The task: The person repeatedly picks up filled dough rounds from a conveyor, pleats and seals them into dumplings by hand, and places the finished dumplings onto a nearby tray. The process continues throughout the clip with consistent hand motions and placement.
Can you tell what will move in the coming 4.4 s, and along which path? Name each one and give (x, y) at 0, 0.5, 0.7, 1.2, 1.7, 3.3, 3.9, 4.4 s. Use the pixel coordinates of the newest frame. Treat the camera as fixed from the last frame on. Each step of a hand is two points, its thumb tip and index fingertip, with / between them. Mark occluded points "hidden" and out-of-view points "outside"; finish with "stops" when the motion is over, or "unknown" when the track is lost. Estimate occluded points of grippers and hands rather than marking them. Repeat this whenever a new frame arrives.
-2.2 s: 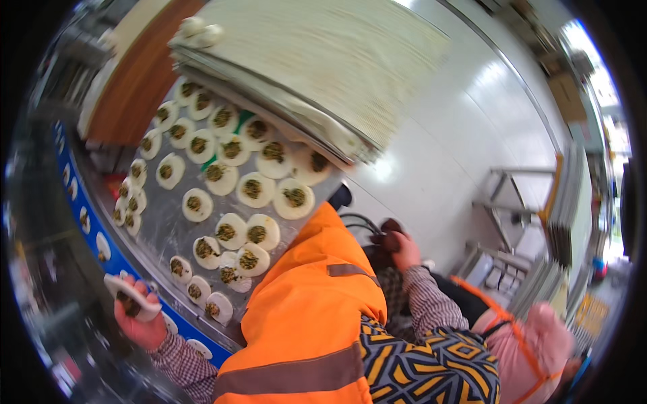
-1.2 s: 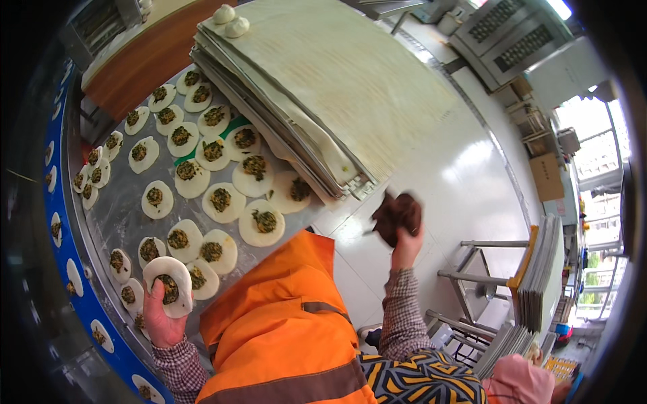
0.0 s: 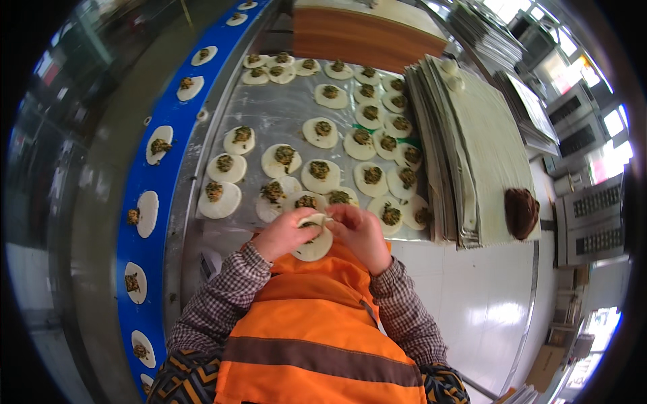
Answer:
filled dough round (dumpling): (311, 238) (302, 229) (305, 226) (320, 227) (304, 236) (303, 168) (298, 174) (299, 171)
left hand: (322, 229)/(323, 220) (303, 217)/(314, 210) (312, 220)/(317, 212) (327, 220)/(338, 208) (313, 230)/(323, 214) (283, 149)/(305, 168) (284, 155)/(301, 169) (291, 150)/(303, 157)
right hand: (328, 225)/(331, 219) (323, 221)/(329, 218) (318, 219)/(320, 213) (343, 228)/(345, 225) (325, 238)/(328, 230) (319, 172)/(319, 163) (309, 180)/(312, 170) (314, 175)/(315, 165)

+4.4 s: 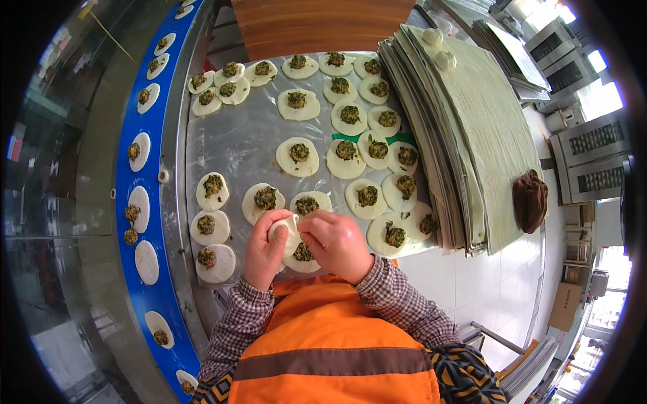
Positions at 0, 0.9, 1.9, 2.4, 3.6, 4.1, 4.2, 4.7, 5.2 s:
filled dough round (dumpling): (286, 234) (291, 237) (298, 198) (313, 186) (370, 177) (468, 46) (464, 49) (461, 44) (461, 44)
filled dough round (dumpling): (205, 102) (205, 102) (205, 102) (205, 102) (205, 102) (205, 102) (205, 102) (208, 115) (209, 113)
left hand: (270, 219)/(286, 211) (288, 209)/(296, 216) (272, 164)/(305, 177) (290, 150)/(321, 168) (336, 130)/(366, 129) (213, 108)/(235, 117) (204, 114)/(214, 118) (212, 110)/(200, 111) (212, 116)/(204, 108)
right hand: (304, 231)/(301, 221) (304, 244)/(302, 231) (379, 141)/(382, 138) (363, 146)/(366, 146) (369, 196)/(365, 153) (466, 51)/(468, 46) (461, 50)/(461, 45) (513, 92)/(516, 79) (446, 108)/(438, 91)

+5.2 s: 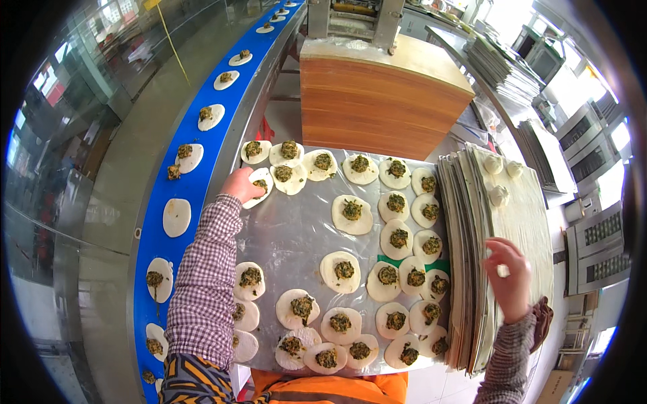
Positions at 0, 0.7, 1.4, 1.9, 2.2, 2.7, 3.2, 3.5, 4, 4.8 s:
filled dough round (dumpling): (257, 188) (318, 321) (338, 330) (341, 334) (340, 326) (337, 329) (340, 325) (339, 325) (342, 323) (333, 319)
left hand: (260, 193)/(253, 179) (326, 312)/(330, 296) (340, 325)/(346, 312) (346, 332)/(351, 312) (344, 324)/(353, 308) (345, 327)/(351, 310) (342, 319)/(347, 309) (338, 324)/(344, 312) (343, 320)/(353, 308) (315, 294)/(342, 309)
right hand: (490, 262)/(488, 245) (342, 312)/(343, 305) (359, 325)/(363, 319) (356, 327)/(357, 320) (357, 326)/(358, 317) (356, 330)/(357, 320) (354, 330)/(357, 322) (356, 327)/(357, 318) (356, 327)/(359, 316) (346, 327)/(351, 315)

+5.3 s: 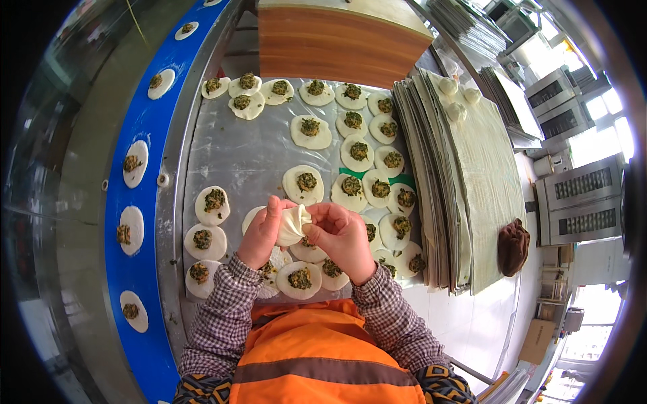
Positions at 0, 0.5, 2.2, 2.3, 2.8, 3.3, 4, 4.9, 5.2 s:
filled dough round (dumpling): (292, 224) (287, 220) (274, 140) (277, 141) (296, 162) (336, 187) (486, 103) stops
left hand: (284, 200)/(306, 210) (291, 211)/(300, 204) (260, 117)/(283, 136) (264, 117)/(287, 138) (280, 121)/(310, 153) (299, 135)/(326, 131) (272, 141)/(259, 134) (306, 135)/(293, 127) (309, 133)/(313, 127)
right hand: (306, 230)/(308, 218) (305, 223)/(307, 214) (315, 131)/(318, 128) (315, 130)/(317, 129) (318, 165)/(313, 156) (326, 229)/(339, 155) (480, 104)/(485, 99) (463, 99)/(472, 85) (409, 106)/(403, 97)

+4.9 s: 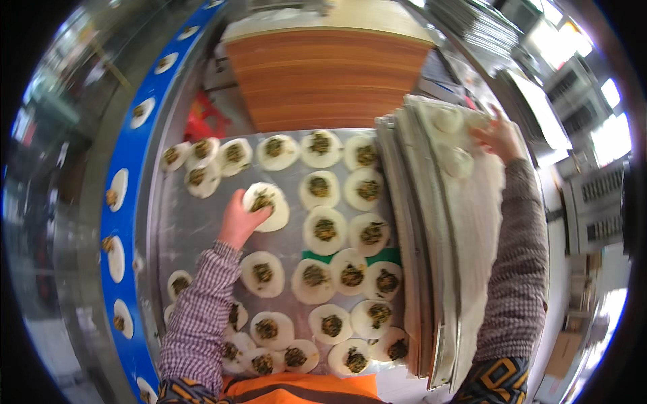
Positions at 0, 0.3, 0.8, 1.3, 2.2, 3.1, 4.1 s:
filled dough round (dumpling): (266, 206) (248, 242) (210, 331) (221, 348) (228, 329) (233, 327) (226, 319)
left hand: (267, 209)/(255, 198) (244, 236)/(257, 219) (219, 321)/(220, 297) (230, 341)/(236, 315) (244, 321)/(250, 298) (238, 320)/(253, 300) (206, 292)/(246, 296)
right hand: (472, 131)/(485, 106) (369, 191)/(364, 172) (225, 313)/(227, 305) (236, 331)/(239, 324) (252, 325)/(248, 312) (254, 327)/(255, 316) (245, 322)/(246, 314)

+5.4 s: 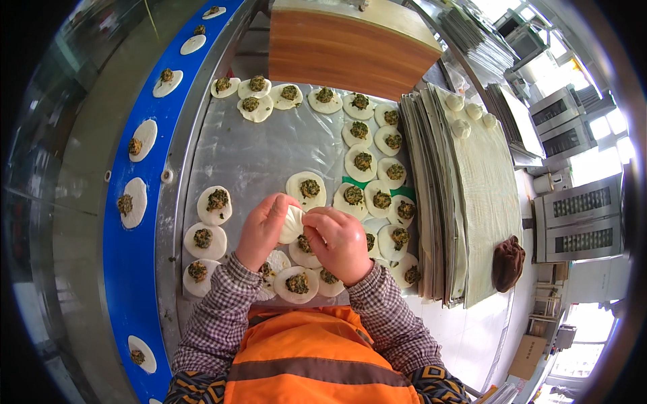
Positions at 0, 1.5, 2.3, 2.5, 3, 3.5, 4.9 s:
filled dough round (dumpling): (291, 223) (273, 193) (295, 231) (312, 221) (514, 129) (506, 134) (490, 101)
left hand: (281, 194)/(296, 207) (259, 166)/(281, 188) (274, 185)/(307, 215) (275, 178)/(322, 188) (318, 115)/(339, 134) (223, 114)/(225, 120) (264, 93)/(248, 81)
right hand: (308, 227)/(306, 216) (320, 187)/(321, 186) (310, 237)/(309, 224) (328, 253)/(343, 190) (507, 129)/(515, 121) (501, 133)/(511, 130) (487, 141)/(484, 129)

